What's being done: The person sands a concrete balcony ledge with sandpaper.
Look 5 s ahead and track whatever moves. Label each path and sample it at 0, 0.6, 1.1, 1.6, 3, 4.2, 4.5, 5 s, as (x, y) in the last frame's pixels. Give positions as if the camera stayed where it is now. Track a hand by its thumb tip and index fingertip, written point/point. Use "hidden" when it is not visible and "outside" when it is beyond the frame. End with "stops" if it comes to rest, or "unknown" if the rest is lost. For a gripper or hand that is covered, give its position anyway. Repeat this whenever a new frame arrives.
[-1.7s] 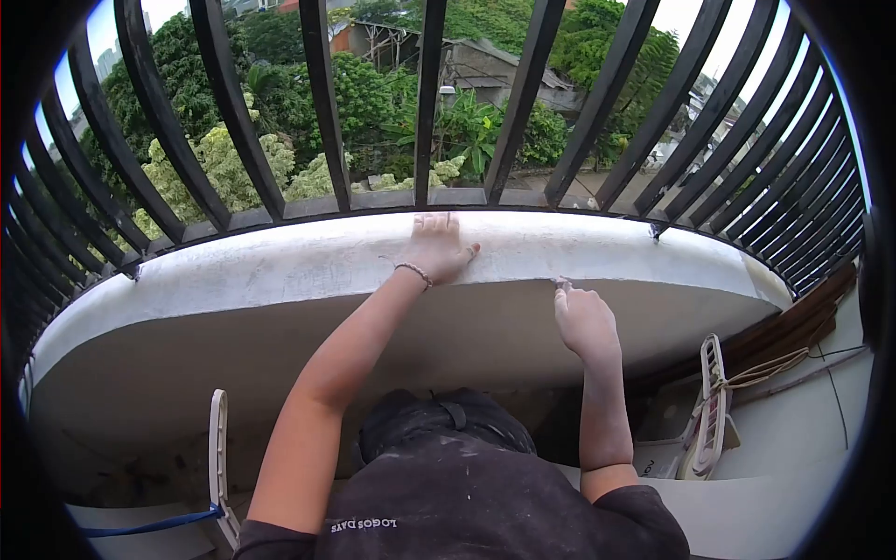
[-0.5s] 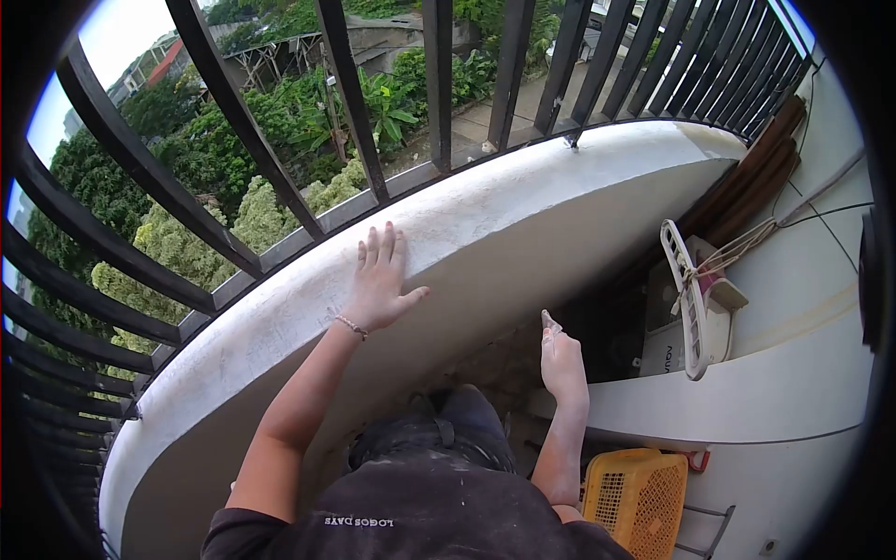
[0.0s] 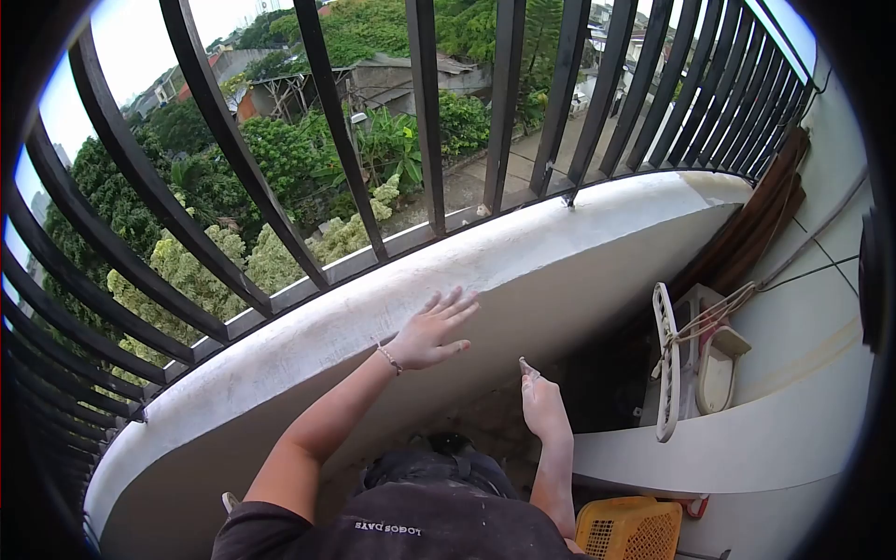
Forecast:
folded piece of sandpaper: (528, 368) (491, 352) (401, 314) (387, 318) (349, 308) (349, 309) (357, 298) (365, 307)
left hand: (467, 346)/(476, 302) (427, 342)/(430, 297) (347, 371)/(317, 328) (357, 367)/(317, 322) (356, 365)/(312, 315) stops
right hand: (528, 375)/(524, 365) (490, 370)/(483, 342) (393, 340)/(392, 314) (386, 332)/(378, 316) (351, 330)/(337, 318) (348, 326)/(338, 310) (350, 316)/(342, 301) (362, 330)/(351, 312)

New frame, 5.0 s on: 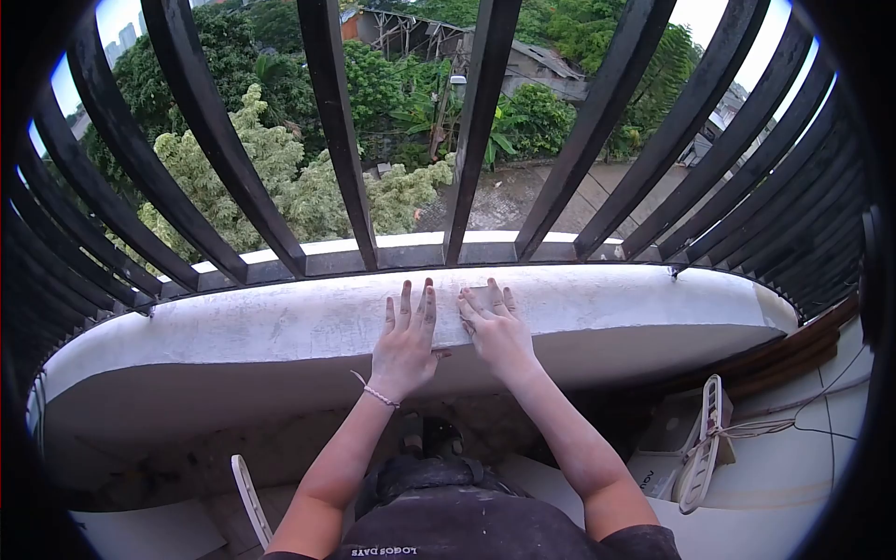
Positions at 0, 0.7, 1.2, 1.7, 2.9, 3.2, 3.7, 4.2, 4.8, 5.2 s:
folded piece of sandpaper: (480, 298) (480, 312) (475, 293) (558, 340) (531, 362) (402, 338) (350, 329) (296, 322) (309, 334) (310, 338)
left hand: (443, 352)/(428, 288) (451, 355)/(433, 289) (454, 357)/(429, 287) (465, 304)/(427, 276) (376, 319)/(346, 285) (303, 328)/(271, 299) (293, 327)/(257, 300) (293, 332)/(256, 300) (288, 333)/(265, 309) (288, 356)/(271, 332)
right hand: (467, 321)/(461, 297) (461, 327)/(458, 302) (457, 308)/(457, 286) (542, 354)/(547, 330) (525, 360)/(523, 333) (406, 345)/(381, 322) (347, 346)/(332, 328) (295, 339)/(284, 321) (303, 346)/(291, 329) (302, 344)/(295, 330)

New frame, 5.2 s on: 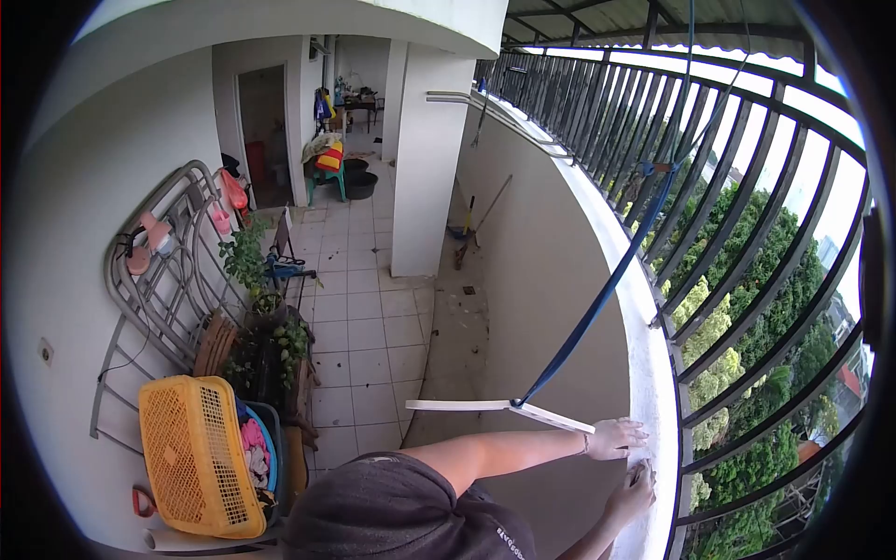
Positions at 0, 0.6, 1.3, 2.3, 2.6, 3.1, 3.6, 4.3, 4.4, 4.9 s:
folded piece of sandpaper: (637, 475) (640, 474) (641, 473) (642, 472) (641, 472) (641, 472) (644, 469) (646, 471) (646, 471) (647, 531)
left hand: (625, 454)/(643, 443) (629, 447)/(644, 431) (645, 436)/(658, 411) (619, 334)/(600, 324) (633, 360)/(634, 346) (628, 351)/(631, 338) (632, 352)/(631, 340) (635, 383)/(635, 367) (634, 397)/(637, 380) (648, 439)/(663, 417)
right hand: (637, 469)/(644, 464) (635, 468)/(643, 461) (635, 468)/(643, 461) (636, 466)/(645, 461) (634, 468)/(645, 461) (633, 467)/(646, 460) (634, 466)/(648, 459) (632, 467)/(649, 459) (632, 469)/(648, 461) (623, 532)/(652, 517)

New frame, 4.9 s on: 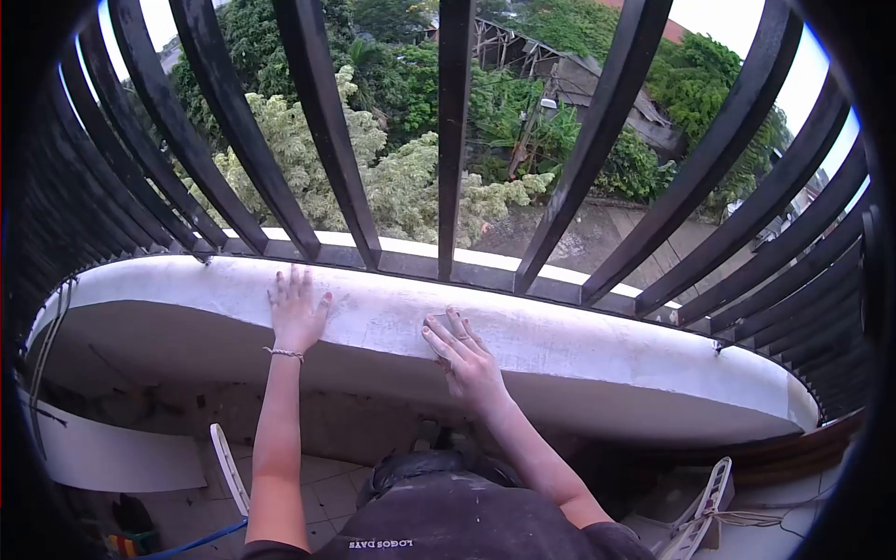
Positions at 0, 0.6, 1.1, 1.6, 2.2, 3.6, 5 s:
folded piece of sandpaper: (445, 329) (562, 367) (631, 390) (637, 373) (604, 349) (580, 327) (572, 333)
left hand: (327, 296)/(305, 269) (512, 310)/(490, 298) (599, 338)/(575, 330) (608, 396)/(629, 361) (480, 374)/(486, 304) (457, 373)/(447, 295) (419, 364)/(394, 286)
right hand: (441, 359)/(426, 328) (551, 392)/(551, 368) (618, 406)/(625, 386) (625, 393)/(628, 369) (601, 364)/(588, 346) (573, 340)/(569, 323) (535, 341)/(545, 319)

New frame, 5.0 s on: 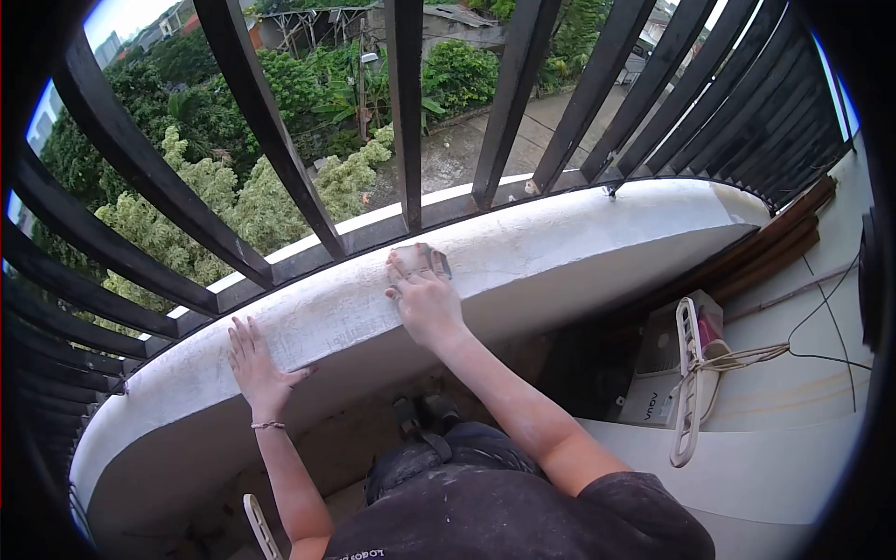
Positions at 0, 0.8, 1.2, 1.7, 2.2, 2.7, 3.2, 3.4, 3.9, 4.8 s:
folded piece of sandpaper: (424, 263) (478, 246) (394, 268) (398, 266) (379, 267) (404, 272) (555, 256) (585, 279) (629, 295) (592, 303)
left hand: (310, 371)/(246, 317) (288, 386)/(224, 337) (279, 391)/(224, 339) (283, 400)/(250, 342) (321, 384)/(316, 330) (295, 341)/(279, 316) (355, 270)/(354, 273) (437, 254)/(420, 249) (560, 251)/(539, 226) (389, 305)/(320, 280)
right hand: (388, 292)/(391, 265) (458, 268)/(452, 244) (377, 297)/(368, 276) (384, 291)/(374, 270) (369, 303)/(359, 273) (391, 301)/(378, 278) (546, 276)/(536, 252) (577, 298)/(570, 274) (624, 308)/(615, 283) (604, 304)/(585, 293)

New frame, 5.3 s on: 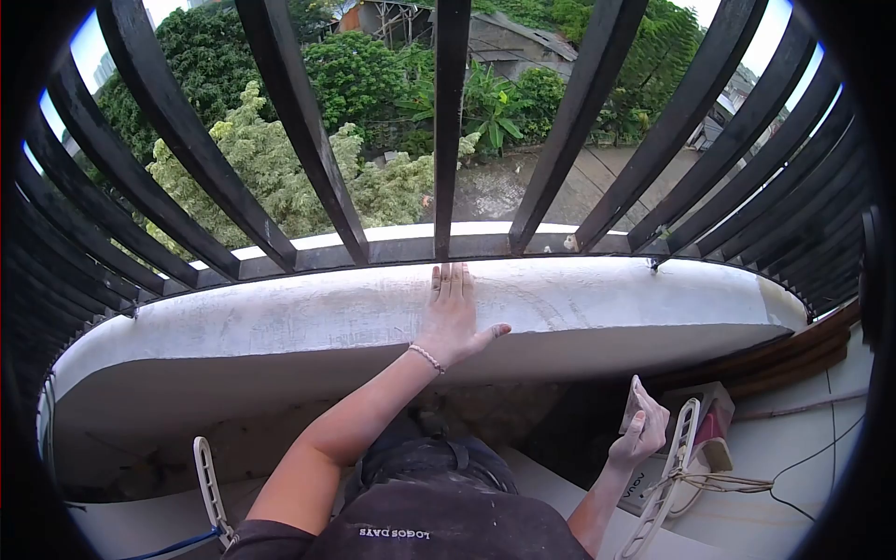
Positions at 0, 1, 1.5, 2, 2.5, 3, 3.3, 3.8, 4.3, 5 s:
folded piece of sandpaper: (633, 406) (646, 437) (630, 448) (630, 472) (614, 411) (535, 341) (516, 327) (540, 298) (459, 291) (524, 286)
left hand: (507, 327)/(460, 265) (606, 392)/(637, 353) (620, 380)/(611, 318) (619, 377)/(632, 347) (524, 337)/(534, 287) (418, 353)/(405, 285) (406, 352)/(385, 282) stops
right hand: (644, 409)/(637, 390) (656, 445)/(658, 427) (640, 455)/(643, 440) (650, 484)/(642, 469) (617, 422)/(627, 385) (528, 335)/(527, 310) (500, 324)/(500, 315) (524, 308)/(535, 290) (454, 302)/(462, 296) (516, 294)/(521, 298)

